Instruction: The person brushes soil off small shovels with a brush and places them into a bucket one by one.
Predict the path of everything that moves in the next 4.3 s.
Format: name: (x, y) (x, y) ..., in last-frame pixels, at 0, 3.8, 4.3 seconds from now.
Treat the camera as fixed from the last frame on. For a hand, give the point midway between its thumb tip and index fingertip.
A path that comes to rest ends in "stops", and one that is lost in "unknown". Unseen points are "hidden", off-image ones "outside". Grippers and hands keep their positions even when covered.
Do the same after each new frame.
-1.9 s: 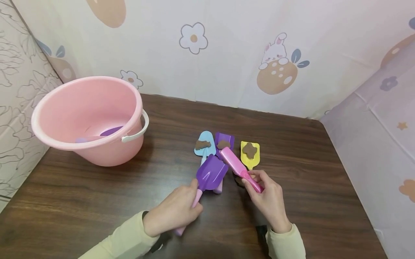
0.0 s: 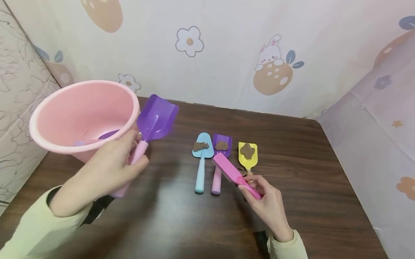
purple shovel with pink handle: (147, 137) hidden (102, 137)

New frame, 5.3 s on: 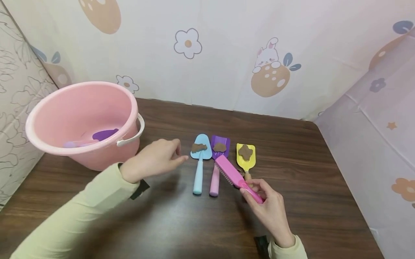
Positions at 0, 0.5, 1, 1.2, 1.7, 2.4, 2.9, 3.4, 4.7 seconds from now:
pink scrub brush: (237, 178) (236, 179) (235, 179) (235, 179) (234, 179) (235, 179) (235, 178) (225, 182) (222, 177)
light blue shovel: (200, 160) (200, 160) (200, 160) (200, 160) (199, 162) (196, 163) (197, 168) (200, 173) (203, 180)
elongated brown soil piece: (198, 147) (198, 147) (198, 147) (198, 147) (198, 148) (197, 148) (199, 152) (202, 156) (204, 159)
left hand: (188, 158) (198, 170) (205, 172) (207, 172) (205, 176) (203, 175) (204, 181) (205, 187) (208, 196)
right hand: (251, 189) (250, 189) (249, 190) (248, 190) (248, 190) (249, 190) (248, 190) (240, 192) (238, 189)

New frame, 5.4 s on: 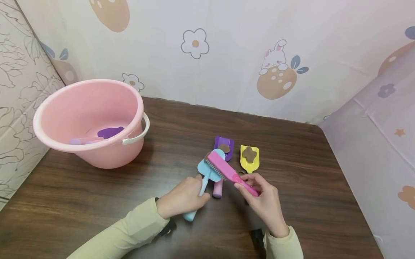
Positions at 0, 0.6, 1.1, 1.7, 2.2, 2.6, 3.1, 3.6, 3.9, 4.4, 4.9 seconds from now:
pink scrub brush: (230, 173) (247, 164) (245, 167) (220, 178) (220, 178) (226, 173) (236, 166) (240, 165) (227, 173) (219, 177) (233, 167)
elongated brown soil piece: (209, 156) (222, 161) (232, 165) stops
right hand: (245, 185) (261, 179) (258, 181) (236, 190) (236, 190) (241, 186) (251, 179) (253, 179) (242, 186) (235, 191) (248, 180)

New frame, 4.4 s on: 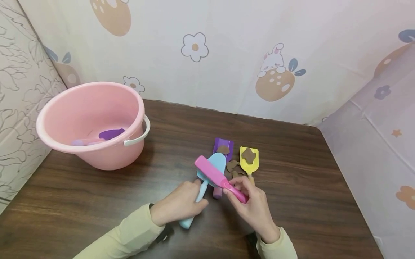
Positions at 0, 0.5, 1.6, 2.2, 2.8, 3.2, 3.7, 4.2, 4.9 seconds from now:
pink scrub brush: (219, 178) (233, 167) (221, 181) (220, 181) (234, 170) (217, 182) (214, 184) (232, 173) (238, 164)
light blue shovel: (205, 183) (203, 184) (204, 171) (207, 174) (207, 181) (207, 174) (208, 178) (207, 182) (204, 176)
left hand: (208, 199) (206, 201) (206, 189) (209, 192) (208, 198) (209, 192) (209, 195) (208, 200) (204, 195)
right hand: (235, 191) (247, 180) (237, 192) (237, 193) (247, 183) (235, 192) (231, 194) (243, 185) (252, 180)

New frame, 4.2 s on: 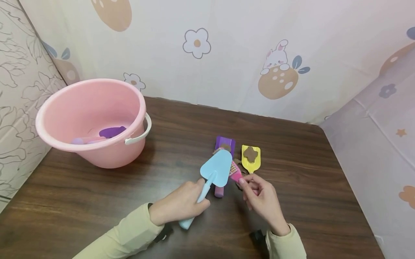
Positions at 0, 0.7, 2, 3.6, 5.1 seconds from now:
pink scrub brush: (234, 172) (240, 163) (240, 165) (244, 169) (243, 169)
light blue shovel: (209, 181) (206, 176) (148, 119) hidden hidden
left hand: (210, 199) (206, 194) (148, 132) unknown
right hand: (246, 185) (254, 179) (255, 180) (258, 185) (258, 185)

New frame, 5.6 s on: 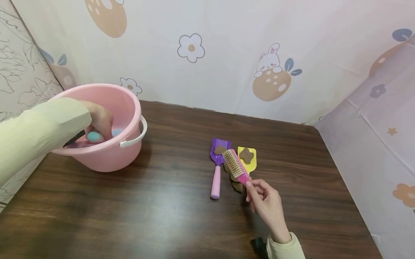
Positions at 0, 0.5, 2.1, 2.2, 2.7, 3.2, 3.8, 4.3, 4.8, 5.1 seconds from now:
pink scrub brush: (238, 170) (238, 170) (238, 169) (238, 169) (240, 168) (240, 168) (240, 168) (237, 170) (223, 178) (221, 181)
purple shovel with pink handle: (218, 166) (218, 166) (218, 166) (218, 166) (218, 166) (218, 166) (216, 167) (210, 171) (203, 180) (204, 183)
small brown soil piece: (220, 150) (220, 150) (220, 150) (220, 150) (220, 150) (220, 150) (220, 151) (213, 156) (207, 160) (213, 164)

